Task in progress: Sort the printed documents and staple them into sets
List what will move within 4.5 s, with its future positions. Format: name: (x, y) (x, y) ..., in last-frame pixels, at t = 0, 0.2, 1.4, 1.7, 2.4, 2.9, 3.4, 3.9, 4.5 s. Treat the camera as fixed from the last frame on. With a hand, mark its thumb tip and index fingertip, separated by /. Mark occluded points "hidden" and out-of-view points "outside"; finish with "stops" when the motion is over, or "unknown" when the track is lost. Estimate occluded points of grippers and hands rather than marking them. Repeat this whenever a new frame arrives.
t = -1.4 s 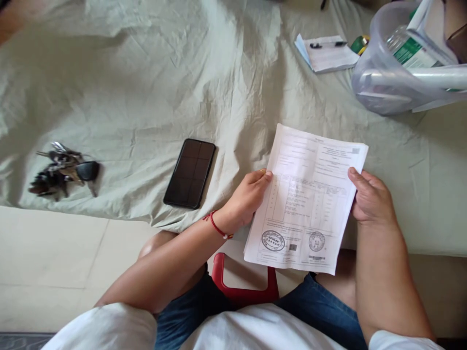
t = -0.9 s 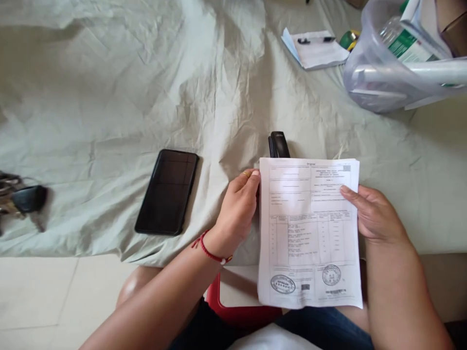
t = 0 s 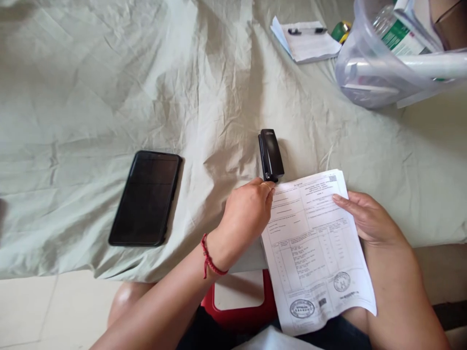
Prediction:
stack of printed documents: (315, 251) (316, 250) (317, 244) (315, 244) (315, 256) (315, 248) (310, 241) stops
left hand: (265, 189)/(273, 196) (267, 188)/(274, 200) (262, 190)/(262, 201) (262, 193)/(263, 200) (257, 191)/(255, 176) (256, 185)/(254, 171) (248, 178)/(254, 172) (267, 171)/(290, 161) (260, 175)/(284, 168)
right hand: (328, 194)/(317, 199) (330, 195)/(318, 198) (336, 190)/(325, 194) (339, 184)/(331, 184) (328, 185)/(325, 190) (331, 185)/(332, 188) (332, 181)/(328, 186) stops

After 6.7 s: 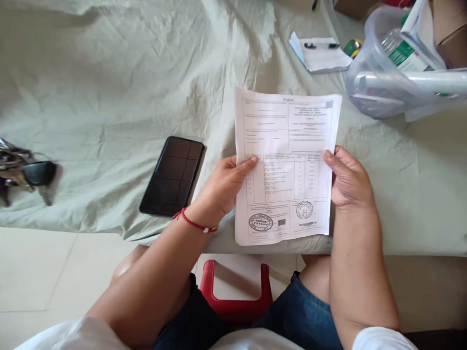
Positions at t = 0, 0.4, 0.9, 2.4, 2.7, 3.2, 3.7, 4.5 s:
left hand: (269, 151)/(265, 162) (262, 151)/(261, 159) (260, 155)/(259, 158) (251, 144)/(250, 154) (251, 145)/(250, 154) (253, 148)/(251, 155) (249, 145)/(250, 154) (243, 156)/(236, 159)
right hand: (328, 145)/(325, 147) (307, 155)/(313, 144) (310, 157)/(316, 148) (319, 153)/(329, 156) (319, 153)/(328, 157) (321, 152)/(331, 156) (321, 152)/(331, 155) (318, 155)/(327, 155)

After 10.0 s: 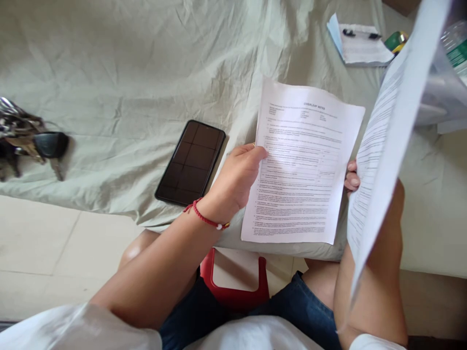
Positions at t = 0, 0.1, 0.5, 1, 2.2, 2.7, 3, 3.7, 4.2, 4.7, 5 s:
stack of printed documents: (303, 163) (303, 163) (319, 155) (323, 159) (317, 170) (309, 166) (315, 164) (322, 162) (325, 162) stops
left hand: (274, 154)/(268, 155) (274, 154)/(268, 155) (271, 155)/(269, 156) (278, 161)/(276, 160) (288, 150)/(282, 157) (284, 153)/(280, 154) (270, 148)/(267, 156) (280, 135)/(279, 148) (280, 136)/(279, 145) (279, 129)/(278, 144) (289, 133)/(283, 146)

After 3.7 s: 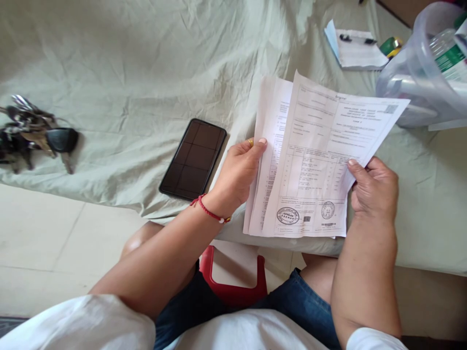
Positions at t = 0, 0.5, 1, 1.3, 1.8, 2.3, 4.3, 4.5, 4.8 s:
stack of printed documents: (318, 159) (321, 160) (321, 159) (321, 162) (319, 159) (321, 158) (331, 152) (330, 154) (323, 151)
left hand: (278, 133)/(277, 145) (277, 134)/(277, 143) (277, 127)/(276, 142) (285, 130)/(281, 144) (279, 155)/(274, 147) (272, 150)/(277, 149) (274, 139)/(269, 152) unknown
right hand: (343, 160)/(350, 154) (344, 161)/(350, 153) (345, 161)/(352, 153) (346, 160)/(352, 156) (346, 160)/(352, 154) (350, 161)/(355, 153) (361, 158)/(366, 151) (357, 157)/(361, 151) (351, 156)/(353, 151)

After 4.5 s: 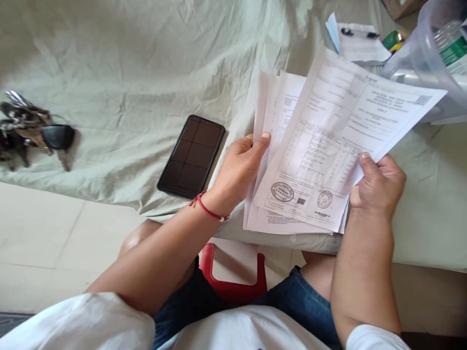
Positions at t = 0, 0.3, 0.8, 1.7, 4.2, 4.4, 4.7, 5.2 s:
stack of printed documents: (330, 151) (324, 148) (337, 150) (314, 165) (452, 108) (378, 106) (318, 169) (324, 213)
right hand: (358, 154)/(362, 147) (352, 153)/(353, 147) (375, 153)/(378, 148) (348, 155)/(343, 157) unknown

